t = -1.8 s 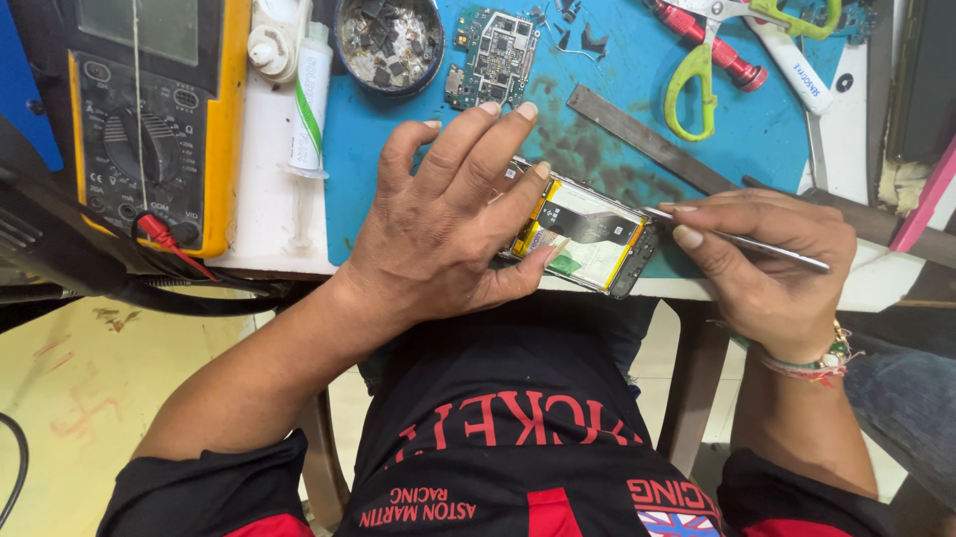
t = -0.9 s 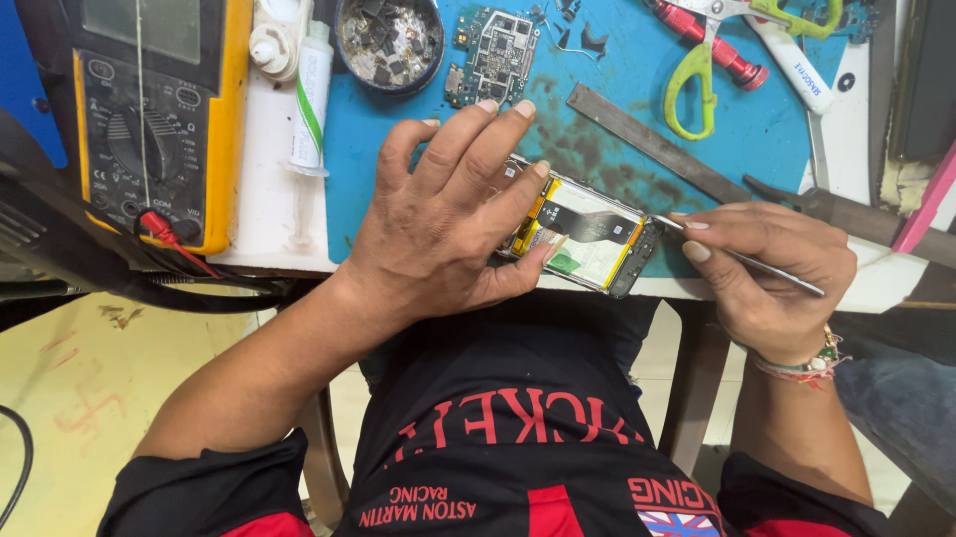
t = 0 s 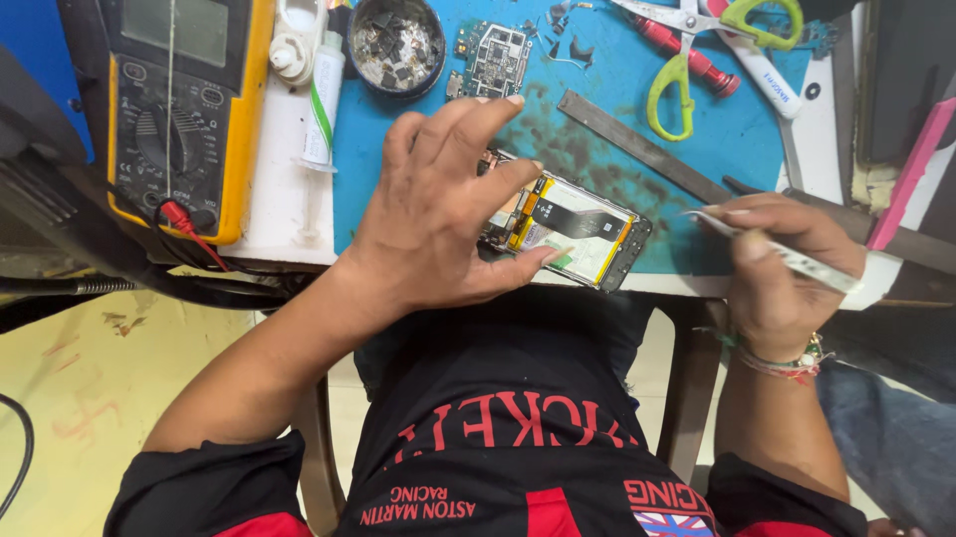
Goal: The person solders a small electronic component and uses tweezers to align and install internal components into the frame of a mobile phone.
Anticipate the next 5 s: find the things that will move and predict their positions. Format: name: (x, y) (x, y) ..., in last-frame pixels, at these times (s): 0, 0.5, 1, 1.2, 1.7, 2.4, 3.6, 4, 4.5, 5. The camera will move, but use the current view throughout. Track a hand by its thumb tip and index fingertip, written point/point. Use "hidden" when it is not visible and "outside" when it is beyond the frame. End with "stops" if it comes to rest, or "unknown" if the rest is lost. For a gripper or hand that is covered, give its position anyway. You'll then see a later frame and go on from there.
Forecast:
opened black smartphone: (565, 224) (566, 232) (559, 248) (557, 246) (542, 285) (532, 326) (517, 310) (517, 310) (517, 311) (516, 302)
curved metal tweezers: (780, 252) (798, 154) (798, 154) (798, 154) (798, 154) (798, 154) (695, 345) (657, 342) stops
left hand: (547, 254)/(528, 170) (550, 269)/(515, 177) (551, 295)/(517, 200) (535, 316)/(513, 186) (485, 376)/(457, 228) (535, 319)/(545, 298) (514, 307)/(532, 288) (518, 310)/(534, 289) (521, 308)/(537, 287) (520, 297)/(536, 277)
right hand: (758, 232)/(744, 220) (775, 167)/(827, 131) (606, 254)/(638, 224) (551, 299)/(599, 222) (578, 369)/(600, 282) (607, 315)/(600, 301) (686, 362)/(662, 315) (638, 350)/(632, 319) (631, 343)/(628, 315) (622, 338)/(624, 315)

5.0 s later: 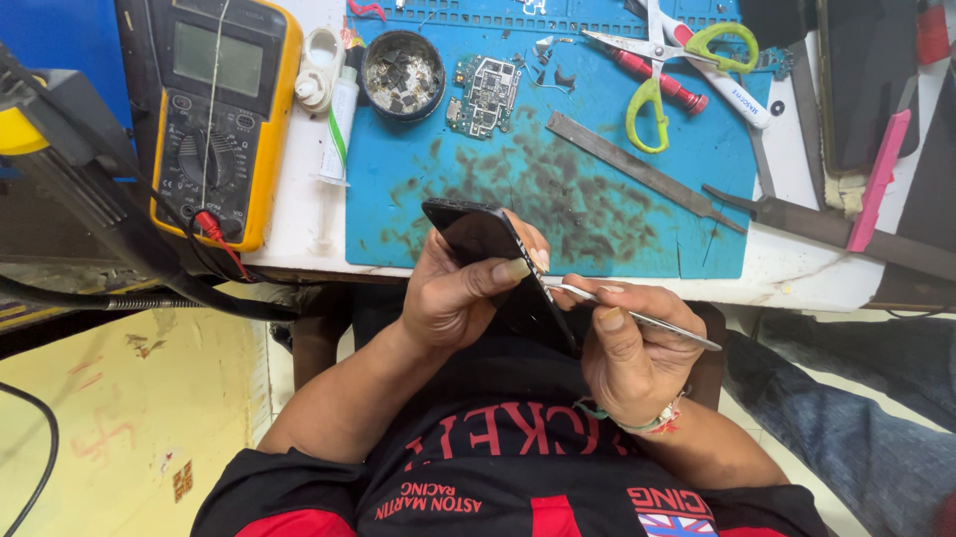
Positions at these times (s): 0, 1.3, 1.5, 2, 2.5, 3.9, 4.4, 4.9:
opened black smartphone: (508, 277) (506, 271) (506, 270) (505, 269) (505, 267) (507, 266) (510, 264) (549, 260)
curved metal tweezers: (635, 315) (636, 308) (636, 307) (635, 305) (635, 303) (639, 304) (663, 294) (808, 291)
left hand: (511, 271)/(526, 256) (514, 263)/(526, 247) (515, 262)/(527, 246) (514, 260)/(526, 245) (516, 259)/(527, 244) (519, 260)/(531, 245) (519, 252)/(529, 229) (565, 263)/(581, 226)
right hand: (609, 314)/(610, 292) (611, 305)/(608, 283) (610, 302)/(608, 283) (610, 302)/(606, 280) (610, 301)/(609, 279) (615, 302)/(611, 280) (664, 297)/(648, 274) (589, 290)/(595, 278)

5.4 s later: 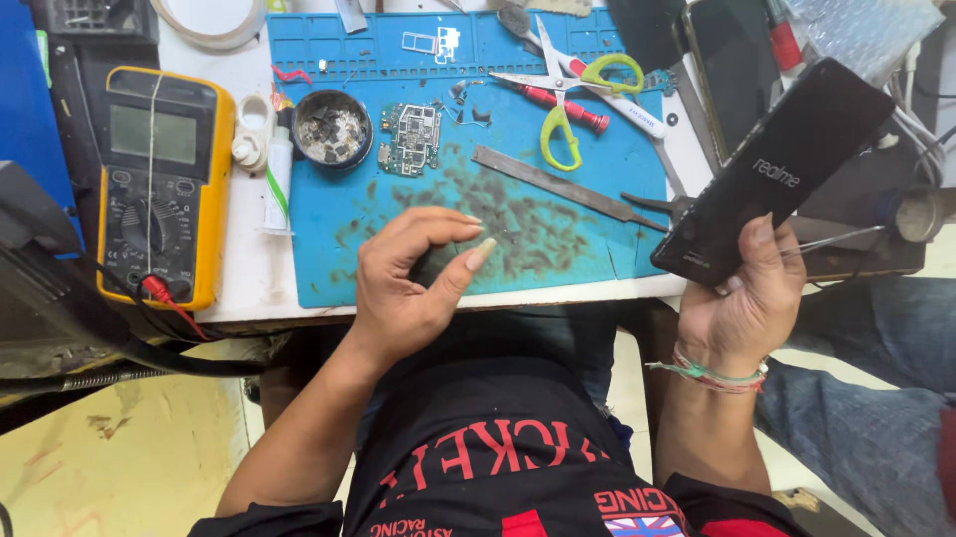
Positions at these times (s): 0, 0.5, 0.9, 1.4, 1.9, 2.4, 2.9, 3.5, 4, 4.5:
opened black smartphone: (772, 173) (848, 200) (863, 216) hidden hidden hidden hidden hidden hidden hidden
curved metal tweezers: (829, 240) (752, 244) (695, 246) (631, 249) (605, 178) (709, 222) (590, 100) (545, 120) (543, 90) (538, 95)
small circuit board: (409, 139) (409, 139) (409, 139) (409, 139) (408, 139) (420, 162) (436, 184) (435, 166) stops
flat metal file: (566, 188) (566, 188) (566, 188) (558, 177) (565, 131) (501, 68) stops
left hand: (477, 252)/(471, 231) (486, 257)/(477, 237) (486, 260)/(480, 240) (425, 195)/(391, 140) (417, 177)/(380, 118) (431, 205)/(407, 117) (443, 226)/(419, 148) (434, 93)/(424, 71) (440, 83)/(434, 82) (265, 93)/(268, 98)
right hand: (768, 220)/(751, 203) (876, 221)/(864, 195) (910, 228)/(886, 214) (615, 213)/(626, 195) (598, 160)/(607, 149) (687, 185)/(643, 171) (535, 87)/(531, 69) (508, 107)/(519, 81) (498, 96)/(500, 53) (492, 106)/(496, 56)

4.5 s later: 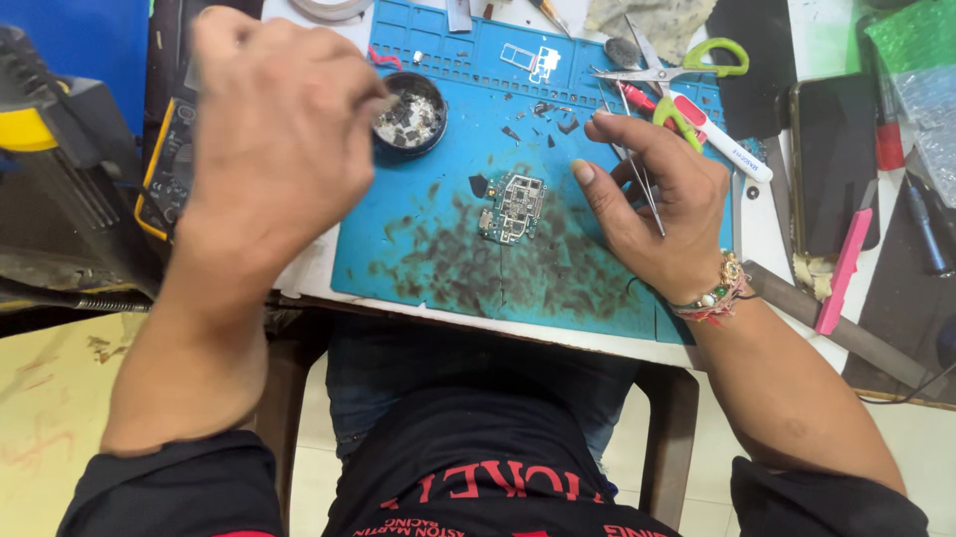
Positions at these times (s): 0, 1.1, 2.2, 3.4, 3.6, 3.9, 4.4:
curved metal tweezers: (636, 167) (640, 181) (637, 184) (624, 177) (631, 172) (692, 138) (695, 126)
white and green flux syringe: (345, 199) (345, 199) (345, 199) (304, 229) (350, 218) (529, 134) (508, 178)
round metal tin of scraps: (408, 113) (406, 122) (550, 81) stops
left hand: (366, 102)/(367, 109) (420, 159)/(403, 64) (514, 246)/(513, 178) (320, 239)/(285, 220) (366, 228)/(352, 201) (506, 148)/(522, 116) (495, 187)/(505, 158)
right hand: (584, 165)/(604, 119) (599, 158)/(608, 128) (584, 190)/(585, 176) (569, 190)/(572, 174) (578, 178)/(582, 163) (635, 135)/(654, 115) (651, 119)/(668, 88)

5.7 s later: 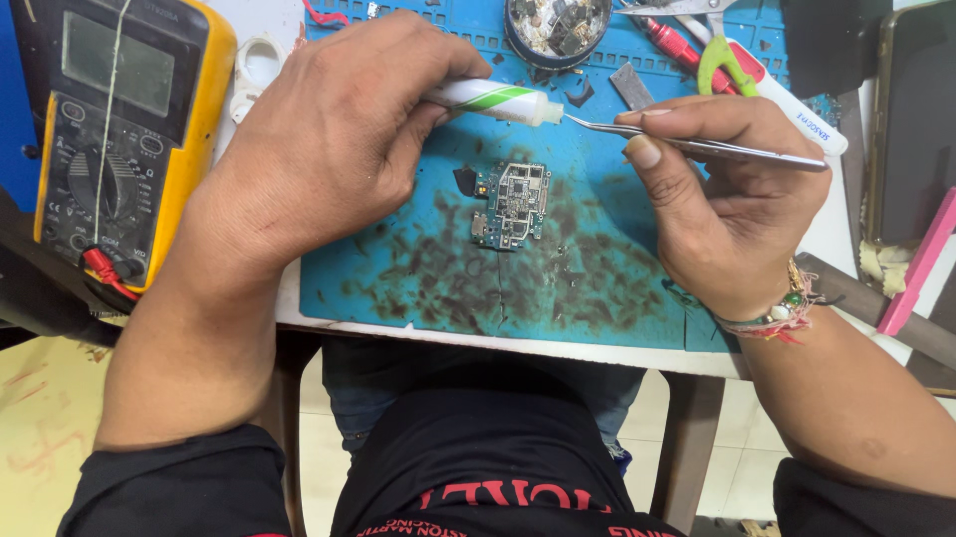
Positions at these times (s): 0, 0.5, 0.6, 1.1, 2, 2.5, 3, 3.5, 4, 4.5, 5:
curved metal tweezers: (702, 145) (691, 154) (687, 150) (699, 148) (641, 191) (643, 196) (641, 194) (643, 192) (646, 184) stops
white and green flux syringe: (463, 94) (465, 99) (461, 97) (441, 87) (390, 94) stops
left hand: (440, 104)/(457, 74) (439, 109)/(456, 79) (441, 108)/(456, 79) (423, 108)/(432, 63) (478, 259)/(498, 162) stops
right hand: (641, 144)/(664, 121) (630, 149)/(648, 127) (631, 146)/(648, 127) (643, 143)/(659, 122) (607, 208)/(597, 189) (610, 213)/(599, 193) (604, 209)/(597, 190) (608, 210)/(597, 193) (609, 200)/(602, 179) (610, 193)/(603, 174) (609, 192)/(605, 172)

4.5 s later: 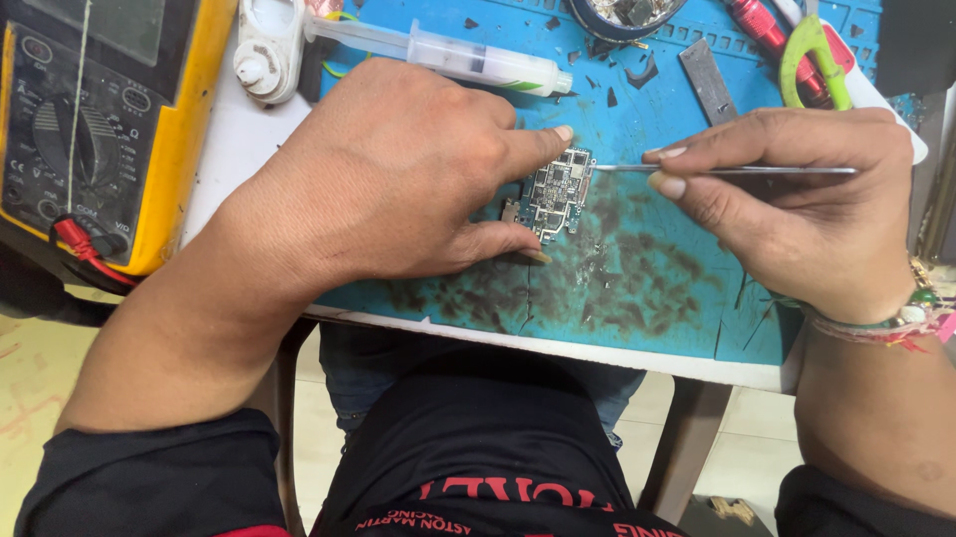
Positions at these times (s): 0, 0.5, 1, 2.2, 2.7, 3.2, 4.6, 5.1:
curved metal tweezers: (727, 170) (725, 170) (730, 167) (666, 155) (662, 162) (659, 169) (780, 128) (735, 159)
left hand: (522, 249)/(559, 137) (522, 250)/(555, 140) (520, 252)/(553, 138) (558, 194)/(579, 146) (558, 196)/(581, 150) (561, 204)/(581, 156) (523, 251)/(563, 132) (522, 250)/(559, 134)
right hand: (679, 181)/(675, 159) (678, 179)/(677, 157) (680, 174)/(685, 152) (688, 127)/(687, 131) (672, 148)/(672, 143) (671, 152)/(670, 147) (728, 148)/(727, 113) (669, 175)/(682, 157)

